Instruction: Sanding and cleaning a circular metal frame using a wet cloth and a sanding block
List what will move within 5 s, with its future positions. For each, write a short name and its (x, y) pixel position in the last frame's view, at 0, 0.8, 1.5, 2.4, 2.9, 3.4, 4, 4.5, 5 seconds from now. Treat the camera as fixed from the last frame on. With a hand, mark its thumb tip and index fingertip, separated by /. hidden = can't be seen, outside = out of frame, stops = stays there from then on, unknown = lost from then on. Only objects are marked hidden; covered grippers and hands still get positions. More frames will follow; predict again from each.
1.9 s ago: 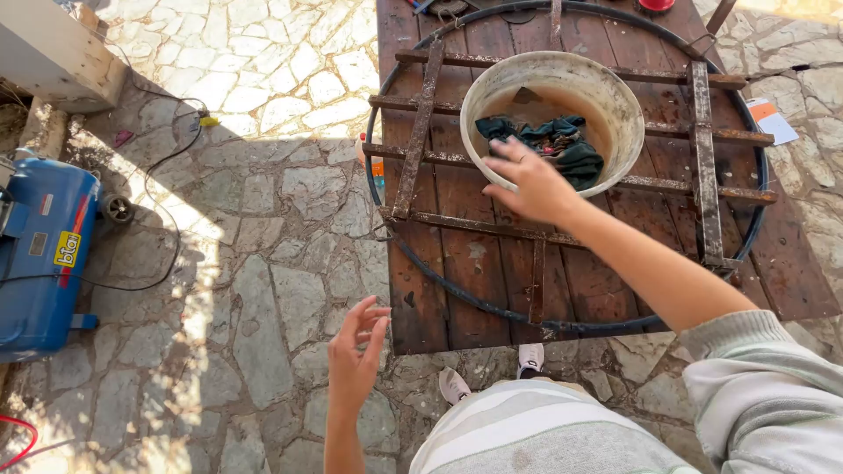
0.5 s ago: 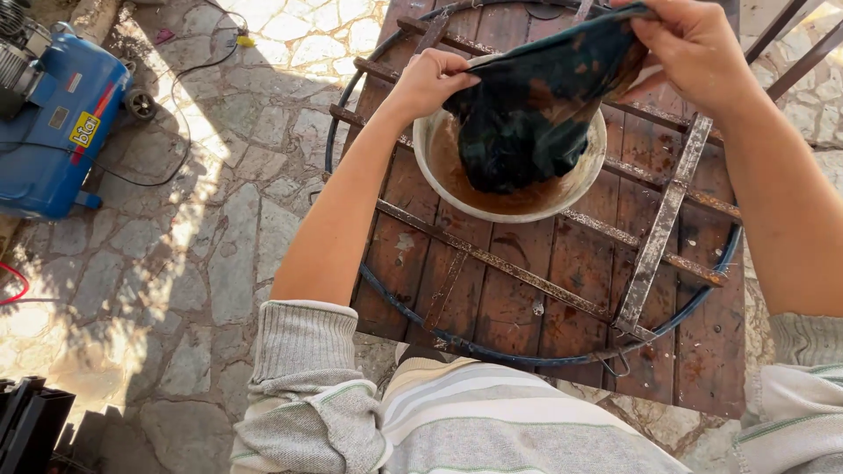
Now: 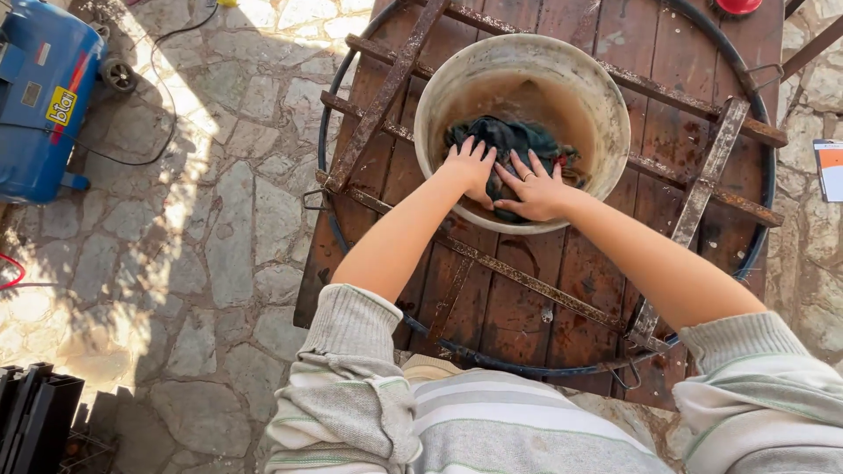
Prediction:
dark blue-green cloth: (511, 151) (494, 160) (509, 144) (550, 62) (577, 92) (507, 165) (549, 94) (558, 59) (532, 83)
left hand: (494, 205)/(495, 149) (482, 142)/(481, 146) (479, 156)/(474, 140) (496, 61)/(504, 46) (542, 117)/(553, 102) (469, 146)/(482, 148) outside (522, 73)/(520, 79) (538, 104)/(528, 65)
right hand: (496, 202)/(495, 166) (531, 154)/(512, 143) (542, 164)/(538, 132) unknown

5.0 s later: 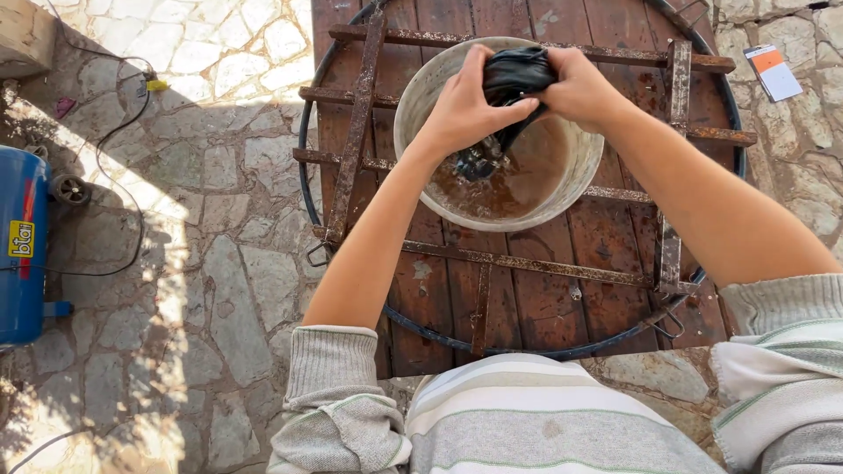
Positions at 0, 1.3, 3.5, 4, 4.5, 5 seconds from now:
dark blue-green cloth: (511, 86) (498, 102) (502, 143) (481, 117) (455, 103) (319, 306)
left hand: (529, 106)/(505, 71) (517, 146)/(508, 90) (504, 161)/(505, 129) (487, 131)/(467, 109) (461, 125)/(422, 102) (347, 301)/(293, 302)
right hand: (534, 101)/(507, 72) (491, 87)/(452, 74) unknown

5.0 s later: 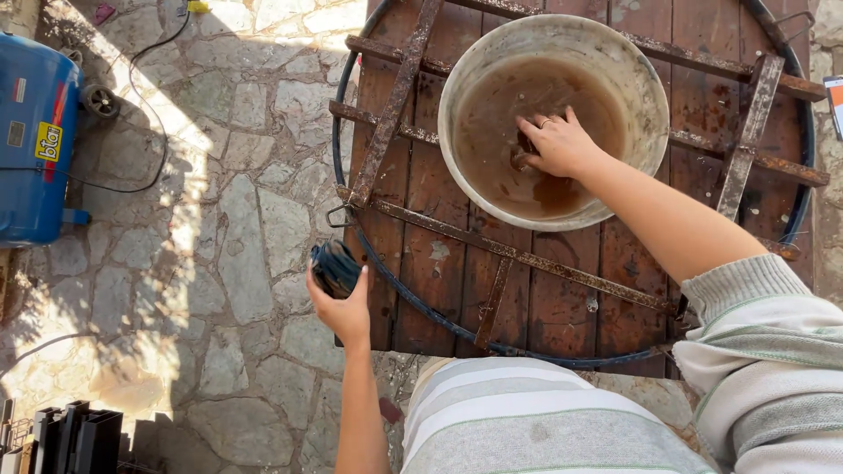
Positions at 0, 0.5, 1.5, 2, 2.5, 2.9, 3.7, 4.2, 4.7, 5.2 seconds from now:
dark blue-green cloth: (335, 267) (348, 287) (355, 282) (355, 282) (361, 277) (367, 285) stops
dark sandpaper piece: hidden hidden (572, 103) (575, 146) (495, 296) (481, 307) (471, 309) (476, 311) (482, 312) (501, 273)
left hand: (363, 268)/(310, 258) (371, 292)/(320, 290) (378, 289)/(330, 286) (378, 289)/(330, 286) (387, 284)/(339, 278) (388, 296)/(348, 277) stops
right hand: (524, 160)/(517, 119) (543, 169)/(536, 135) (596, 85)/(588, 79) (576, 139)/(578, 124) (509, 329)/(488, 307) (433, 343)/(482, 297) (421, 330)/(476, 294) (438, 285)/(491, 251) (426, 319)/(478, 280) (432, 283)/(494, 247)

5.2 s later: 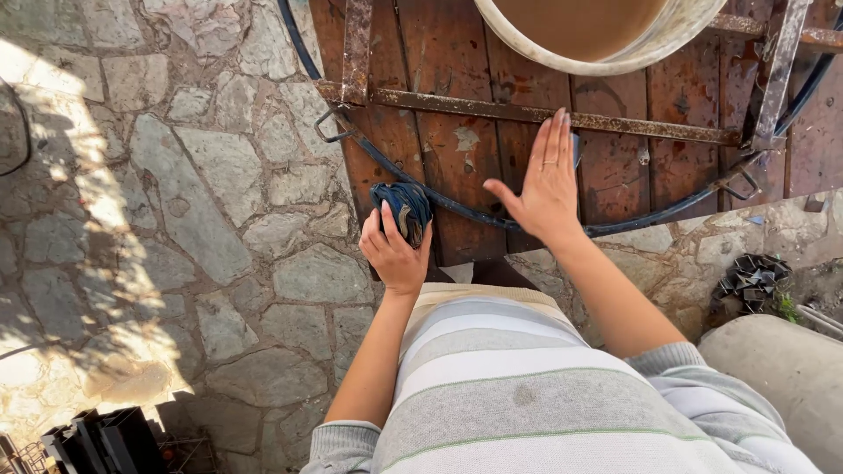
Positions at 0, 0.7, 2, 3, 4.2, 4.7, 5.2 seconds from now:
dark sandpaper piece: (566, 151) (548, 184) (552, 160) (538, 165) (539, 181) (569, 155) (554, 187)
right hand: (483, 185)/(548, 122) (470, 236)/(511, 159) (516, 198)/(550, 157) (501, 202)/(533, 158) (502, 219)/(525, 169) (523, 202)/(545, 150) (537, 234)/(535, 179)

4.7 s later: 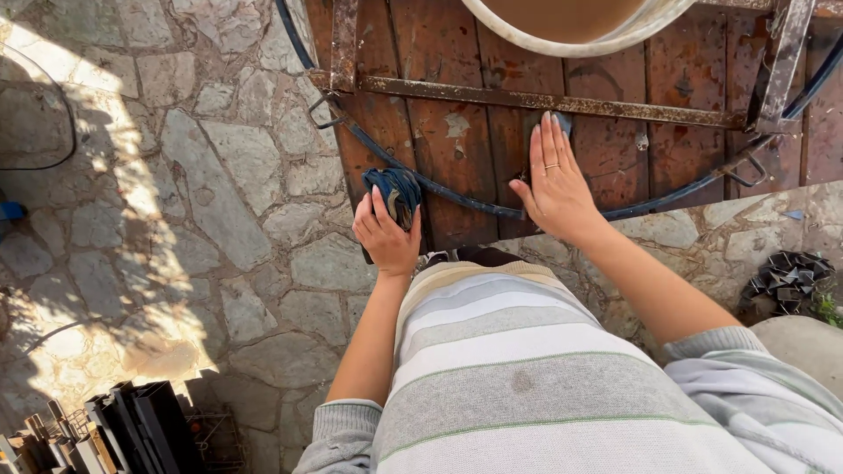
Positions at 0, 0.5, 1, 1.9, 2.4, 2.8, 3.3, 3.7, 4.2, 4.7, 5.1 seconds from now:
dark sandpaper piece: (556, 134) (542, 168) (550, 176) (548, 181) (528, 196) (545, 177) (514, 174) (516, 196) (539, 146) (538, 186) (549, 171)
right hand: (510, 182)/(532, 130) (524, 214)/(525, 160) (532, 240)/(523, 189) (546, 240)/(528, 195) (527, 265)/(504, 220) (539, 243)/(521, 193) (488, 244)/(478, 189) (498, 262)/(490, 208) (495, 199)/(506, 144) (502, 237)/(507, 185) (509, 205)/(530, 152)

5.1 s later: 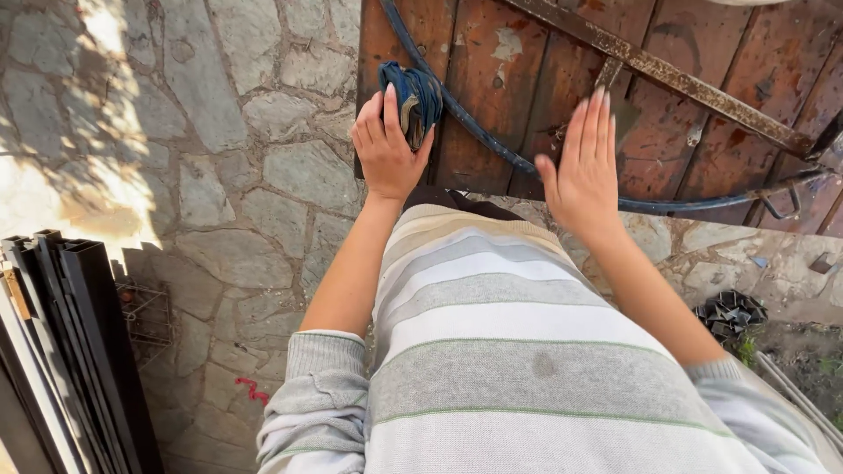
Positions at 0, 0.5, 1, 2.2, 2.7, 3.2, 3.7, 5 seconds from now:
dark sandpaper piece: (593, 134) (541, 139) (612, 122) (599, 180) (598, 136) (603, 119) (594, 119) (545, 122)
left hand: (432, 121)/(388, 89) (428, 123)/(385, 87) (423, 123)/(393, 70) (421, 136)/(407, 80) stops
right hand: (535, 160)/(580, 105) (475, 177)/(515, 120) (539, 124)/(603, 97) (556, 153)/(616, 148) (533, 113)/(593, 92) (566, 147)/(610, 117) (531, 139)/(580, 117) (488, 173)/(524, 126)

